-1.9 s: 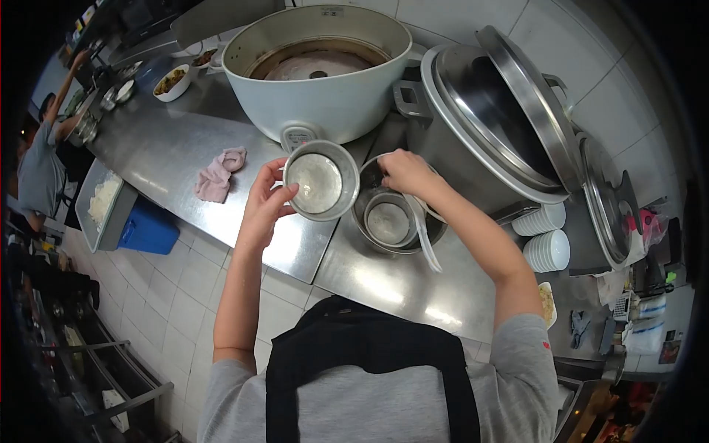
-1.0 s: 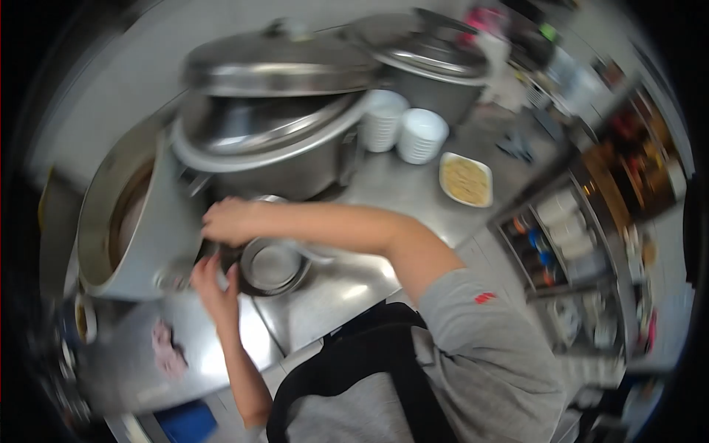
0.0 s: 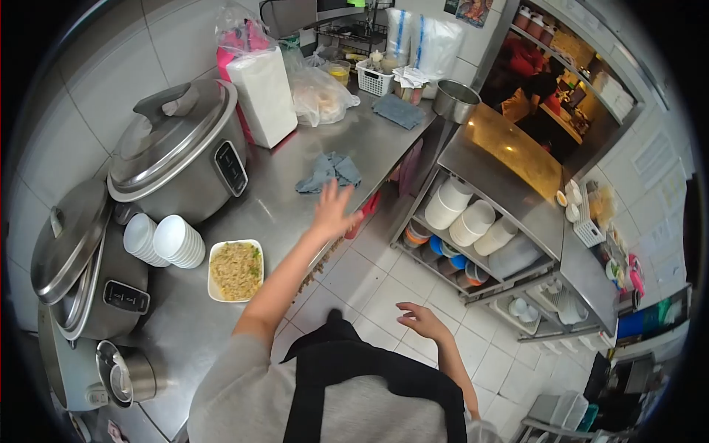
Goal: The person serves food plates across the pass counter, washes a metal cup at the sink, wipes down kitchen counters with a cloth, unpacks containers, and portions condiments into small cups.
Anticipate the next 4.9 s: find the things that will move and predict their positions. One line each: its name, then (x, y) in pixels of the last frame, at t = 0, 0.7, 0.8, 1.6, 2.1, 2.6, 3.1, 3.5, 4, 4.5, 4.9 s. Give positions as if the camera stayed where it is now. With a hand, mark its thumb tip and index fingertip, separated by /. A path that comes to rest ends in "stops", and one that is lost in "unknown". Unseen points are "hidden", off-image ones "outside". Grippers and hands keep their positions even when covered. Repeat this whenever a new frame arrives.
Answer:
crumpled blue-grey cloth: (329, 173) (407, 154) (412, 141) (409, 124) (409, 124) (409, 124) (409, 124) (409, 124) (409, 124) (409, 124) hidden
pink and clear pack of white napkins: (258, 89) (258, 89) (258, 89) (373, 55) (561, 296) (551, 331) (559, 356) (567, 341) (579, 365) (578, 370) (577, 377)
left hand: (361, 213)/(350, 183) (371, 84)/(341, 57) (276, 35)/(227, 42) (335, 12)/(327, 4) (576, 281)/(580, 266) (570, 331)/(577, 324) (579, 353)/(582, 356) (582, 347)/(583, 344) (609, 370)/(610, 369) (601, 369)/(601, 366) (601, 376)/(601, 371)
right hand: (398, 319)/(398, 303) (410, 135)/(410, 128) (412, 122)/(416, 113) (518, 176)/(533, 161) (561, 273)/(570, 261) (596, 313)/(609, 297) (604, 340)/(611, 327) (591, 357)/(594, 352) (616, 350)/(619, 346) (608, 387)/(612, 383) (597, 370)/(600, 365)

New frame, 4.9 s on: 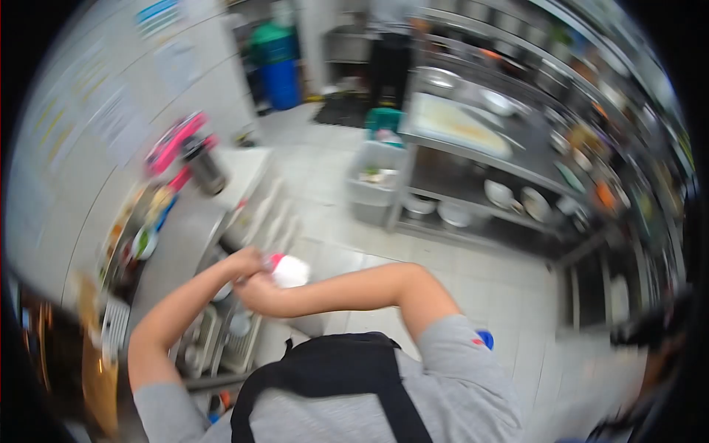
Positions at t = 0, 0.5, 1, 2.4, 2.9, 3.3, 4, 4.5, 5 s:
pink and clear pack of white napkins: (290, 282) (313, 276) (283, 193) (159, 111) (115, 146) (115, 152) (160, 140) (154, 130) (148, 138)
left hand: (269, 271)/(262, 269) (287, 234)/(287, 235) (263, 170)/(260, 158) (122, 117)/(118, 117) (79, 119)/(77, 122) (76, 149)/(74, 150) (133, 163)/(124, 172) (204, 304)/(198, 316) (282, 431)/(282, 438)
right hand: (257, 294)/(249, 283) (296, 250)/(294, 246) (267, 138)/(260, 131) (197, 66)/(185, 77) (170, 127)/(164, 126) (165, 93)/(153, 103) (193, 106)/(193, 109) (171, 122)/(170, 115) (132, 355)/(129, 363)

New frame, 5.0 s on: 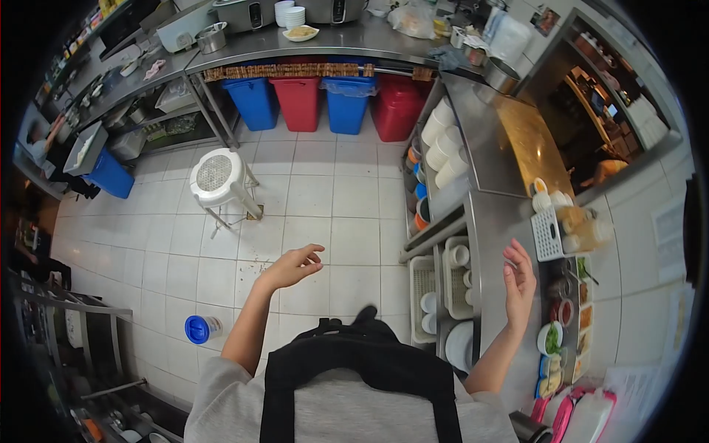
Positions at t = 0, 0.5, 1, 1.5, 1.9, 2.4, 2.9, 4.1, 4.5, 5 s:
crumpled blue-grey cloth: (448, 56) (448, 56) (447, 56) (439, 52) (484, 104) (504, 149) (552, 177) (490, 100) (475, 101) (423, 63)
left hand: (322, 262)/(324, 248) (333, 137)/(333, 130) (351, 78)/(351, 77) (413, 39)/(418, 35) (467, 82)/(474, 82) (470, 110)/(478, 114) (530, 152)/(536, 155) (469, 80)/(477, 80) (456, 84)/(462, 85) (409, 52)/(413, 50)
right hand: (510, 263)/(512, 247) (468, 90)/(467, 89) (451, 53)/(453, 55) (453, 36)/(455, 42) (505, 102)/(507, 106) (515, 140)/(525, 156) (566, 178)/(572, 193) (507, 89)/(511, 83) (485, 87)/(484, 82) (413, 40)/(421, 40)

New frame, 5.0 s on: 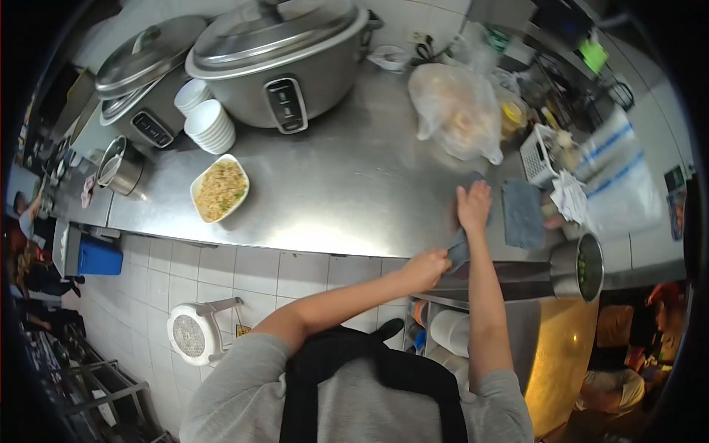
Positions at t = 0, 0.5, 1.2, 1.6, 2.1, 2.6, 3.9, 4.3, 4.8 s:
crumpled blue-grey cloth: (463, 238) (281, 212) (449, 324) (504, 345) (487, 434) (491, 408) outside outside outside
left hand: (436, 271)/(445, 266) (256, 240)/(262, 230) (432, 281)/(447, 272) (449, 391)/(458, 389) (396, 315)/(399, 309) (411, 332)/(415, 329) outside outside outside
right hand: (455, 187)/(472, 177) (254, 187)/(255, 172) (461, 326)/(474, 309) (497, 349)/(515, 343) (490, 433)/(505, 433) (484, 419)/(499, 411) outside outside outside

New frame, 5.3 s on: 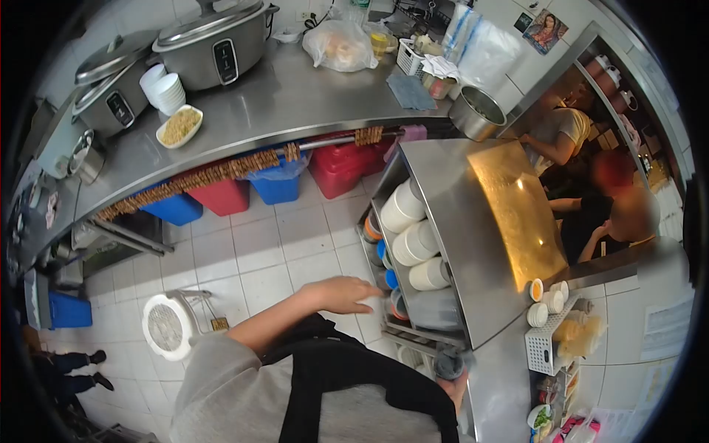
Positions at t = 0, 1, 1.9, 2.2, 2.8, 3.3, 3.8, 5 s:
crumpled blue-grey cloth: (451, 363) (390, 83) (303, 124) (315, 106) (309, 105) stops
white bowl of fried rice: (179, 126) (179, 126) (179, 132) (179, 127) (193, 96) hidden hidden hidden
left hand: (370, 312)/(381, 293) (286, 128)/(278, 124) (170, 147)/(172, 149) (173, 144)/(179, 146) (327, 157)/(335, 160) (362, 156)/(369, 160) (425, 103)/(428, 100) (423, 88)/(425, 84)
right hand: (462, 355)/(456, 349) (374, 67)/(386, 66) (310, 107)/(307, 94) (305, 89)/(318, 74) (367, 324)/(370, 324) (471, 249)/(469, 246) unknown

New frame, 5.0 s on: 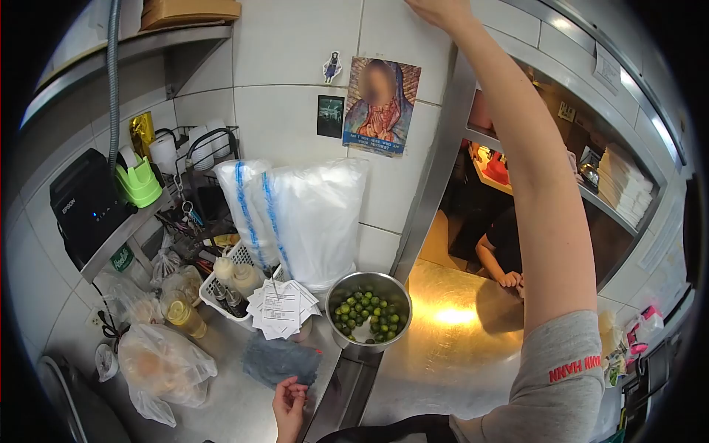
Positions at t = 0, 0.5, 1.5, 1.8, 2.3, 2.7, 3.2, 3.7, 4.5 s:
left hand: (302, 389)/(296, 376) (300, 391)/(295, 380) (302, 394)/(298, 384) (299, 394)/(294, 384) (306, 391)/(302, 380) (303, 394)/(298, 384) (311, 395)/(306, 385) (317, 399)/(311, 386) (415, 429)/(414, 424)
right hand: outside outside outside outside outside outside (587, 48)/(602, 44) outside (616, 349)/(626, 331)

